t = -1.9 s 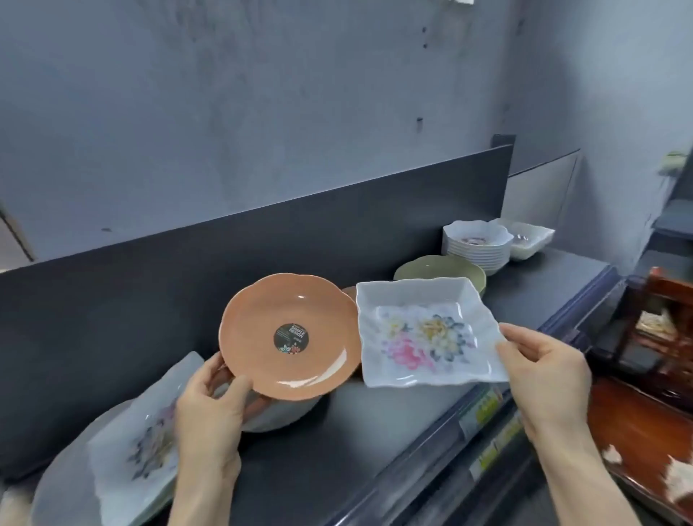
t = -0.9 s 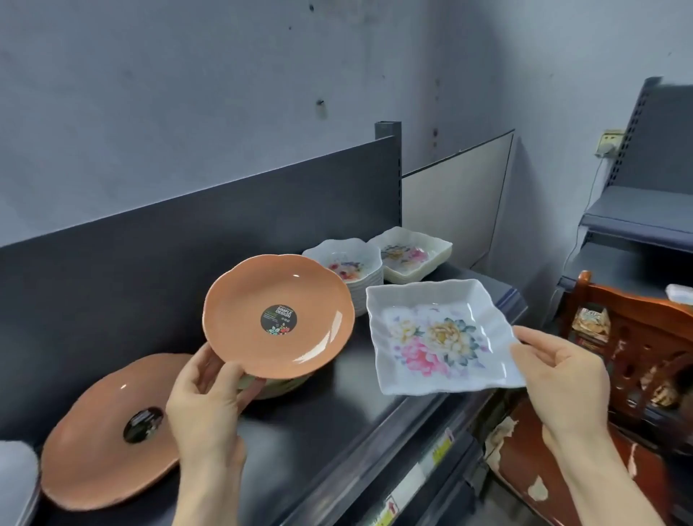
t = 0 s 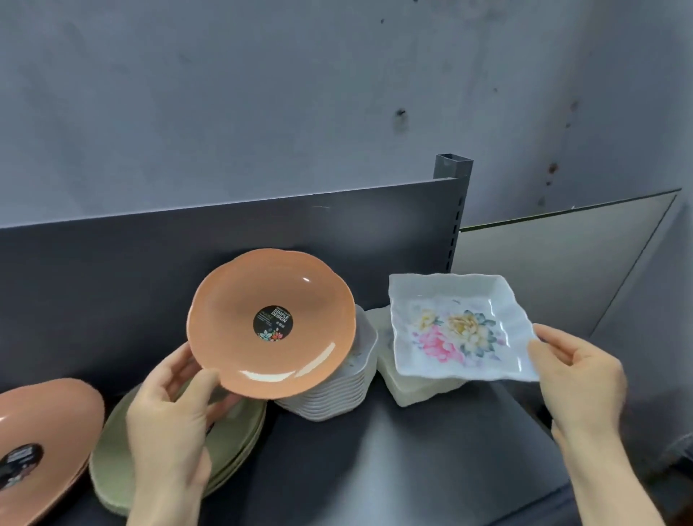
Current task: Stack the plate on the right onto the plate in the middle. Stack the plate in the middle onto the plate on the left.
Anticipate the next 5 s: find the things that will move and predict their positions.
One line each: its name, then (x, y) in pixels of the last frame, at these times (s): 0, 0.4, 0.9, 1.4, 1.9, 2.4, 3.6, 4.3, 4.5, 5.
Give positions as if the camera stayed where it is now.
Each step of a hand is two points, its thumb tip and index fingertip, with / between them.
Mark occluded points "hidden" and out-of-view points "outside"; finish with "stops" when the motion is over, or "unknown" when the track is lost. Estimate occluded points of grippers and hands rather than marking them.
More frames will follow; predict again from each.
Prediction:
orange scalloped plate: (272, 322) (281, 343) (262, 378) outside outside outside stops
square floral dish: (459, 329) (419, 341) stops
left hand: (219, 365)/(201, 334) (248, 393)/(228, 358) (223, 459)/(197, 420) outside outside outside outside outside outside outside
right hand: (535, 347)/(530, 323) (485, 336)/(467, 323) (428, 342)/(413, 324) outside outside (60, 440)/(28, 422) outside outside outside outside

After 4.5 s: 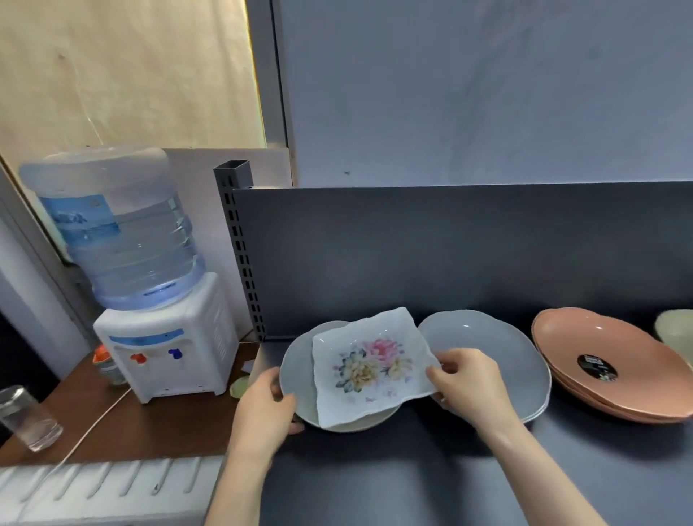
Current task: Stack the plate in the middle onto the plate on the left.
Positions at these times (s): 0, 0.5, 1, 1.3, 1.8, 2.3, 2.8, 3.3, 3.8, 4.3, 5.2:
square floral dish: (371, 367) (468, 355) outside outside outside outside outside outside outside outside outside
gray scalloped plate: (314, 375) (347, 334) (539, 344) outside outside outside outside outside outside outside outside
left hand: (289, 399)/(291, 372) (293, 352)/(294, 317) (488, 349)/(486, 313) (669, 390)/(649, 345) outside outside outside outside outside outside outside
right hand: (440, 375)/(434, 384) (561, 378)/(542, 356) outside outside unknown

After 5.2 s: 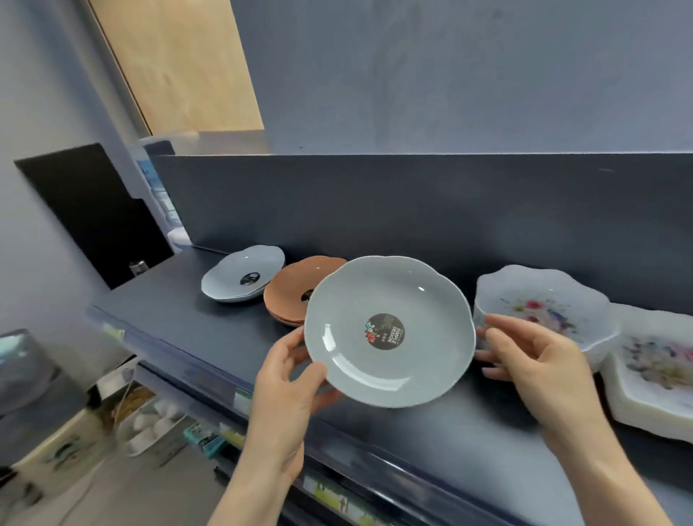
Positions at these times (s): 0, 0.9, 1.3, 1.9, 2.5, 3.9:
gray scalloped plate: (389, 331) (239, 302) (241, 277) (246, 265) (243, 273) (243, 273)
left hand: (329, 359)/(317, 324) (126, 322)/(122, 302) (140, 274)/(138, 257) (153, 249)/(152, 235) (170, 251)/(170, 238) (213, 261)/(219, 246)
right hand: (490, 335)/(482, 317) (266, 303)/(251, 287) (266, 271)/(255, 257) (261, 261)/(259, 251) (261, 271)/(264, 277) (354, 328)/(377, 313)

